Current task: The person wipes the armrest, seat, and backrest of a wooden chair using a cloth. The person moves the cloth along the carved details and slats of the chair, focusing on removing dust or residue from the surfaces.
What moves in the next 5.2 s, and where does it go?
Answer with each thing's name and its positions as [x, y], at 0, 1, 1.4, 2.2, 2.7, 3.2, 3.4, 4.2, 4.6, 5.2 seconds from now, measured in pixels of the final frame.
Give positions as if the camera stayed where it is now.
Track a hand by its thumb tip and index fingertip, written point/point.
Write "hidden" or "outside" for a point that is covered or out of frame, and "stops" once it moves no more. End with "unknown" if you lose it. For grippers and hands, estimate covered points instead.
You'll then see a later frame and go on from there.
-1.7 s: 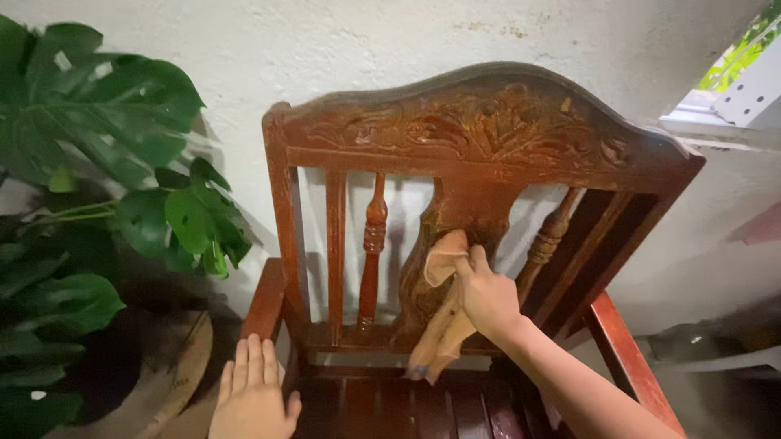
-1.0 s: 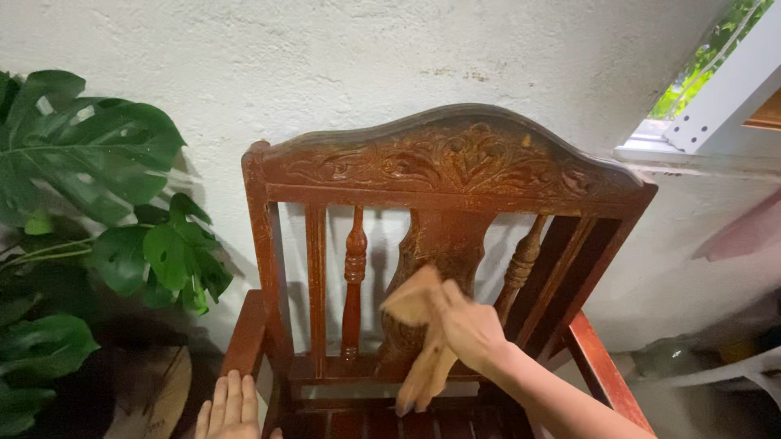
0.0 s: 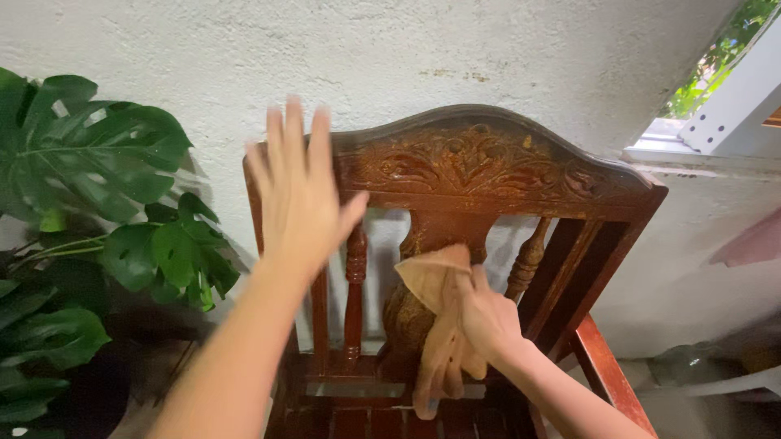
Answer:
tan cloth: [444, 315] [431, 318] [443, 291] [426, 326] [427, 332] [418, 321] [415, 337] [400, 343] [402, 342] [428, 326]
left hand: [361, 202]/[315, 122] [344, 196]/[312, 120] [344, 201]/[312, 125] [340, 201]/[306, 125] stops
right hand: [470, 308]/[464, 277] [439, 321]/[450, 274] [418, 297]/[429, 273] [432, 335]/[430, 291] [435, 341]/[434, 300] [417, 332]/[422, 288] [419, 349]/[429, 298] [409, 345]/[410, 295] [417, 367]/[416, 316] [426, 342]/[445, 290]

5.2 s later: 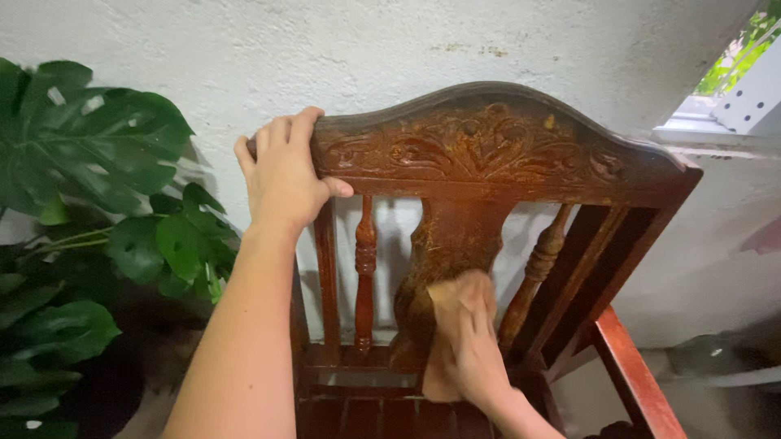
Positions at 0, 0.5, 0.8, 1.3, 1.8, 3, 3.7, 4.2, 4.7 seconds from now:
tan cloth: [449, 323] [456, 323] [461, 295] [473, 294] [475, 303] [459, 305] [442, 318] [444, 311] [431, 327]
left hand: [353, 194]/[316, 112] [356, 190]/[317, 108] [359, 179]/[312, 101] [357, 175]/[308, 98] [356, 173]/[308, 107] [349, 153]/[304, 107] [348, 141]/[302, 96] stops
right hand: [447, 340]/[466, 285] [449, 333]/[466, 281] [447, 318]/[471, 265] [438, 312]/[467, 262] [452, 323]/[473, 268] [442, 304]/[457, 258] [438, 332]/[435, 310] [449, 297]/[444, 273] [444, 319]/[444, 282]

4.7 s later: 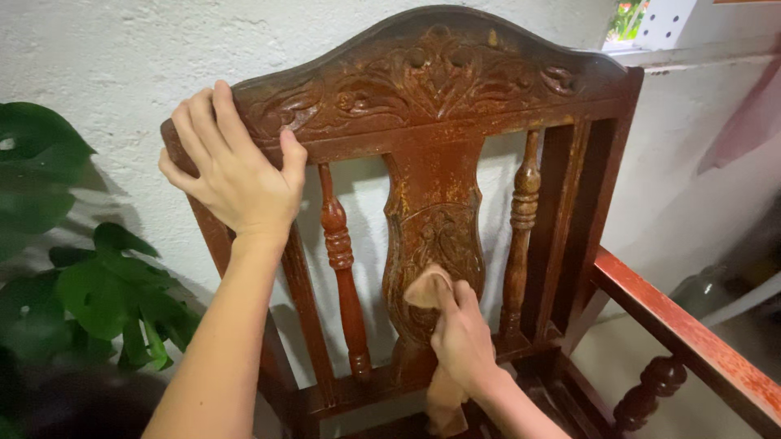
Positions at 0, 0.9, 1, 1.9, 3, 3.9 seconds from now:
tan cloth: [437, 327] [444, 323] [441, 322] [428, 352] [399, 297] [420, 312]
right hand: [448, 315]/[434, 273] [450, 295]/[433, 260] [448, 298]/[431, 266] [433, 351]/[409, 310] [417, 327]/[399, 280] [417, 290]/[407, 265]

